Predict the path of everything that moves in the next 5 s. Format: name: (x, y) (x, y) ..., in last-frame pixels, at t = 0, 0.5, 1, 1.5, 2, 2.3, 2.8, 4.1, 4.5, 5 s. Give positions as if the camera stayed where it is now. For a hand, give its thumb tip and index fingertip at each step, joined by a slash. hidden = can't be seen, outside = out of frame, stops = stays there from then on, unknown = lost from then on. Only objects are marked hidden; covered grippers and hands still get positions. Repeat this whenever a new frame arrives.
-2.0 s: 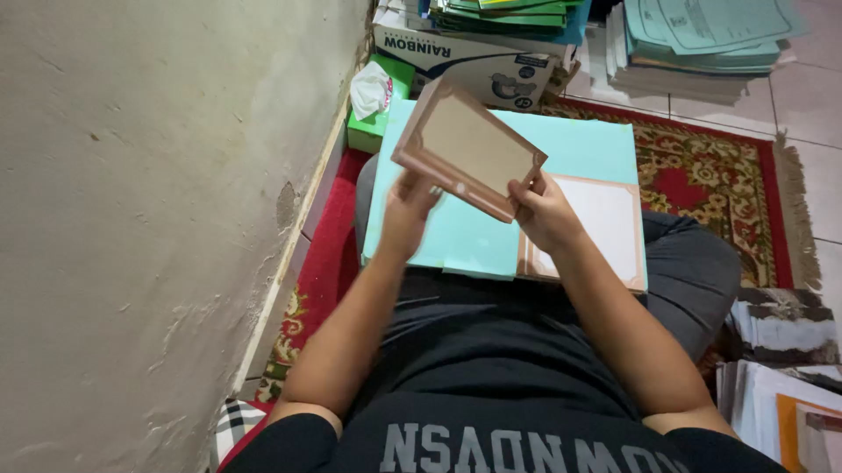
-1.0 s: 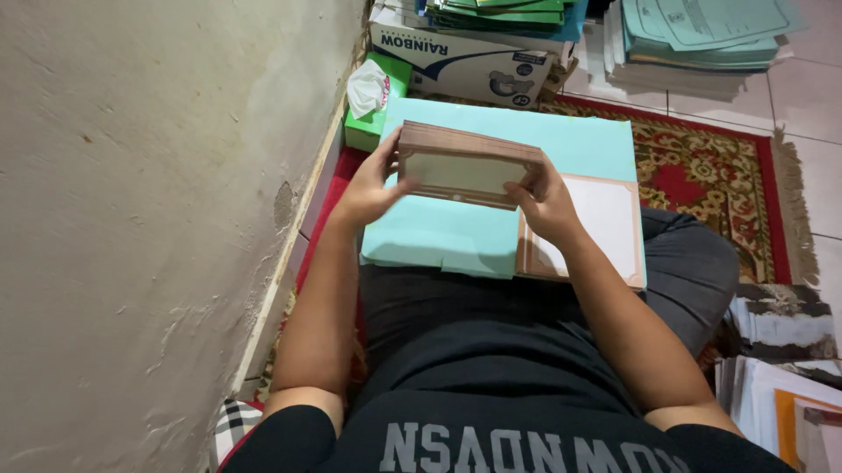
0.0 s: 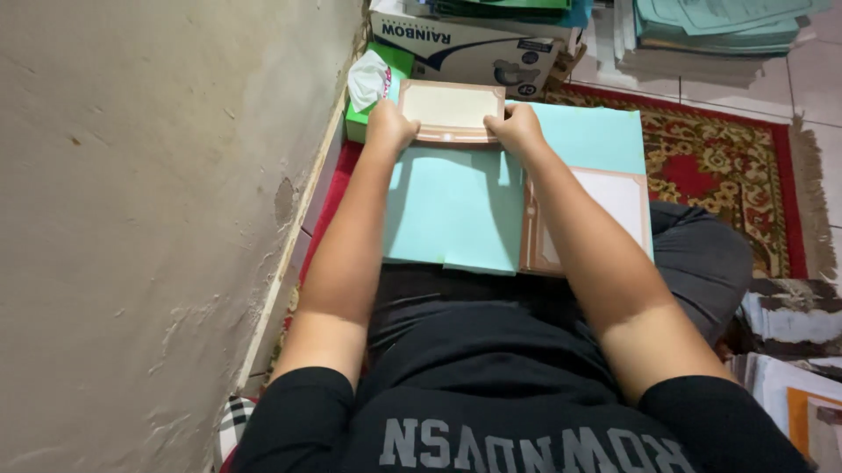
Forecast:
left hand: (419, 124)/(394, 114) (474, 127)/(468, 99) (561, 374)/(542, 346) (598, 308)/(610, 293) (581, 249)/(581, 243) (587, 263)/(591, 243) (586, 266)/(591, 244) (591, 247)/(593, 204) (586, 248)/(590, 204) (574, 249)/(581, 213)
right hand: (482, 120)/(491, 120) (496, 114)/(498, 93) (619, 254)/(610, 236) (587, 308)/(582, 247) (622, 242)/(648, 227) (621, 241)/(640, 233) (620, 241)/(642, 226) (650, 237)/(647, 219) (648, 243)/(653, 220) (639, 234)/(643, 212)

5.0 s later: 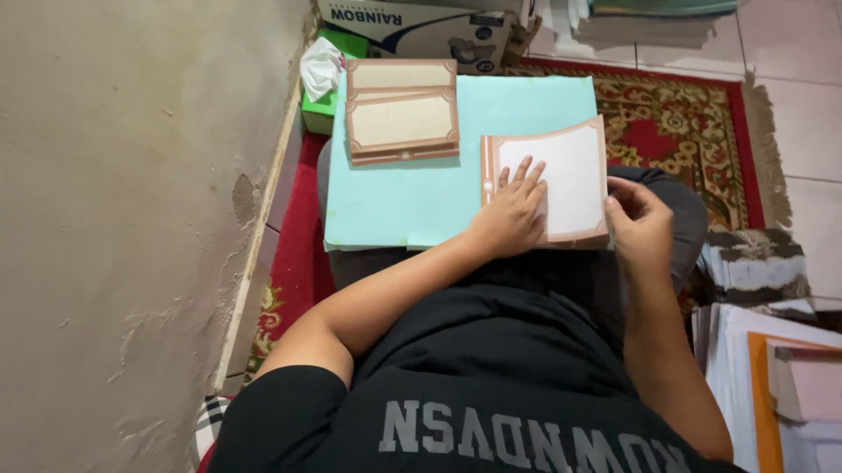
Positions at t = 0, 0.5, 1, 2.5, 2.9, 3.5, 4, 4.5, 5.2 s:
brown-bordered card sheet with white inside: (546, 185) (540, 185) (531, 187) (541, 186) (533, 184) (521, 187) stops
left hand: (541, 221)/(545, 184) (546, 225)/(546, 185) (548, 197)/(535, 208) (546, 236)/(550, 192) (541, 237)/(545, 194) (534, 200)/(544, 170) (506, 174)/(516, 140) (509, 173)/(494, 185) (504, 179)/(490, 140)
right hand: (601, 200)/(603, 178) (597, 206)/(593, 186) (551, 220)/(558, 200) (574, 203)/(569, 191) (543, 239)/(549, 211) (538, 261)/(527, 214) (527, 233)/(552, 194) (537, 235)/(542, 197) (538, 236)/(543, 200)

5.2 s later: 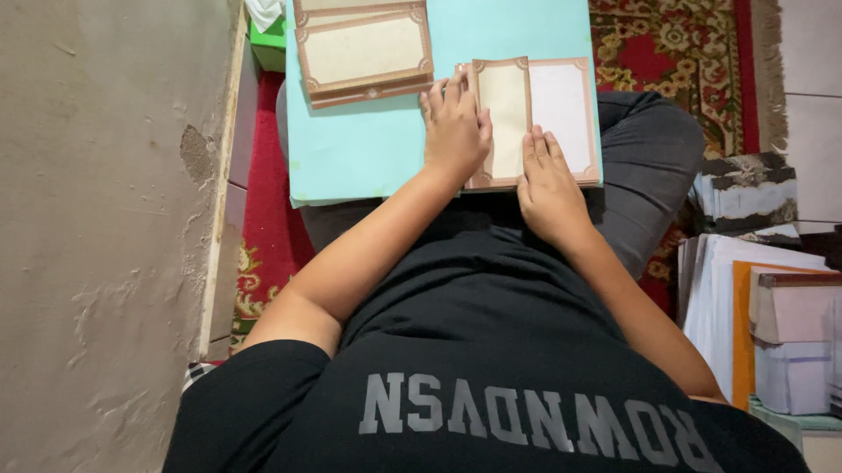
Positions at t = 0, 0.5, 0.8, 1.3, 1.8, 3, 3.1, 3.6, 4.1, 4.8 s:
left hand: (484, 115)/(467, 70) (501, 116)/(508, 92) (499, 118)/(506, 93) (517, 137)/(506, 94) stops
right hand: (523, 179)/(528, 137) (528, 162)/(533, 121) (521, 116)/(524, 79) (529, 140)/(524, 101) (534, 172)/(529, 126) (537, 167)/(529, 128) (539, 179)/(529, 145) (530, 134)/(519, 94) (533, 138)/(515, 98) (528, 123)/(513, 84)

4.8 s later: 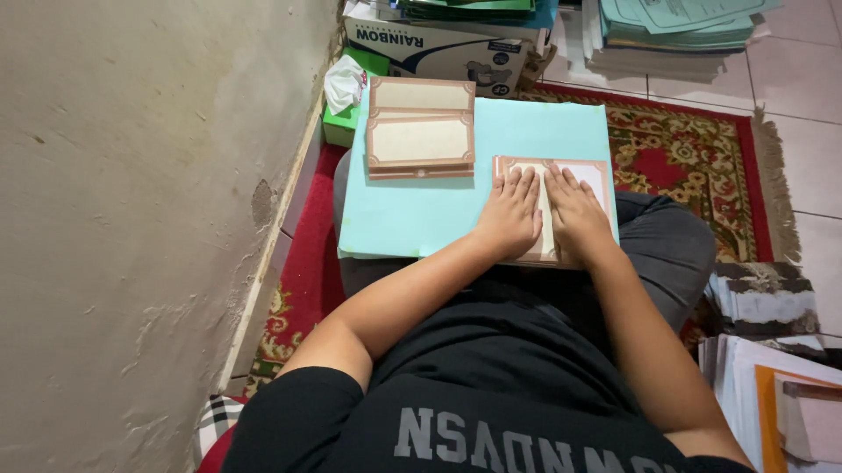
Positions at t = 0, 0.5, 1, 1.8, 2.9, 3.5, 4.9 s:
left hand: (541, 215)/(537, 179) (540, 214)/(537, 179) (552, 196)/(553, 168) (551, 186)/(553, 160) stops
right hand: (554, 205)/(543, 172) (555, 202)/(550, 167) (558, 225)/(555, 185) (556, 226)/(553, 187) (557, 255)/(556, 213) (556, 252)/(557, 212) (556, 242)/(554, 205)

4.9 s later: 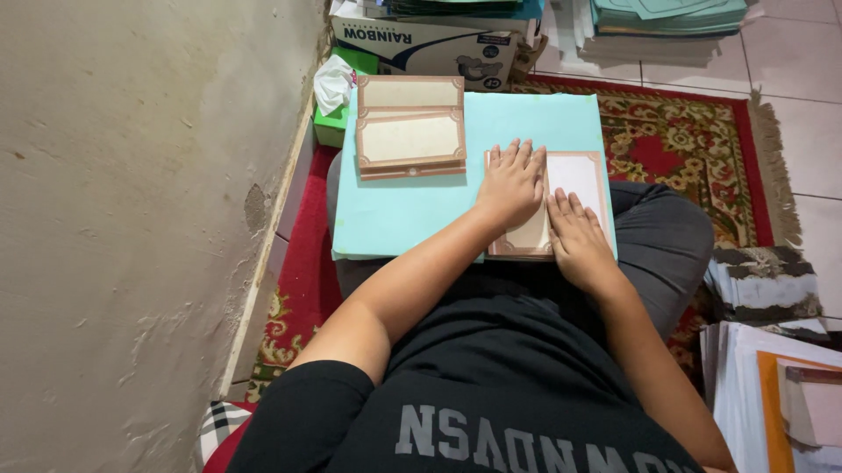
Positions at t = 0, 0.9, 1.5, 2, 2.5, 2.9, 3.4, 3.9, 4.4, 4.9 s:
right hand: (550, 235)/(548, 198) (550, 225)/(545, 189) (550, 196)/(540, 159) (549, 193)/(543, 157) (548, 195)/(546, 162) (551, 238)/(546, 197) (551, 236)/(546, 198) (546, 205)/(541, 169) (551, 205)/(537, 168) (551, 192)/(537, 156)

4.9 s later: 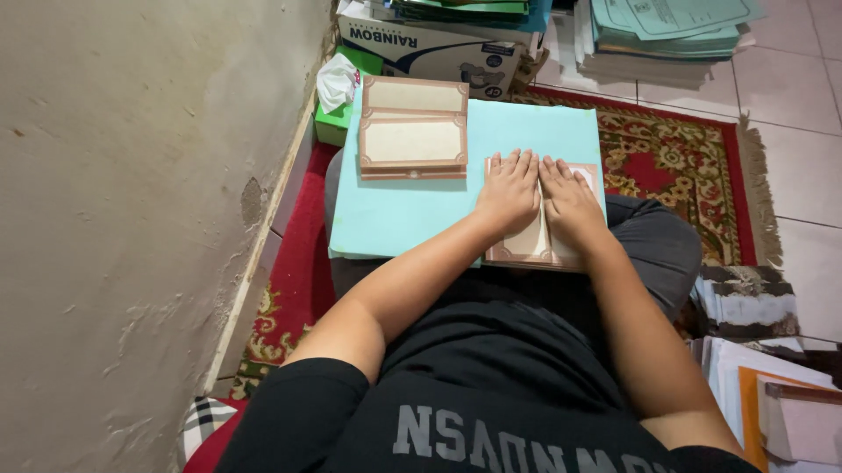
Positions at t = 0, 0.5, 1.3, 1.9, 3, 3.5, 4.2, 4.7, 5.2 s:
left hand: (536, 189)/(537, 159) (533, 188)/(536, 159) (536, 188)/(542, 160) (537, 188)/(544, 163) (541, 194)/(542, 165) (525, 232)/(528, 204) (535, 269)/(549, 239) stops
right hand: (550, 201)/(539, 164) (548, 204)/(541, 168) (548, 211)/(544, 175) (550, 238)/(542, 200) (547, 238)/(541, 208) (585, 203)/(577, 202) (548, 207)/(555, 208) (549, 199)/(551, 202) (548, 196)/(549, 202)

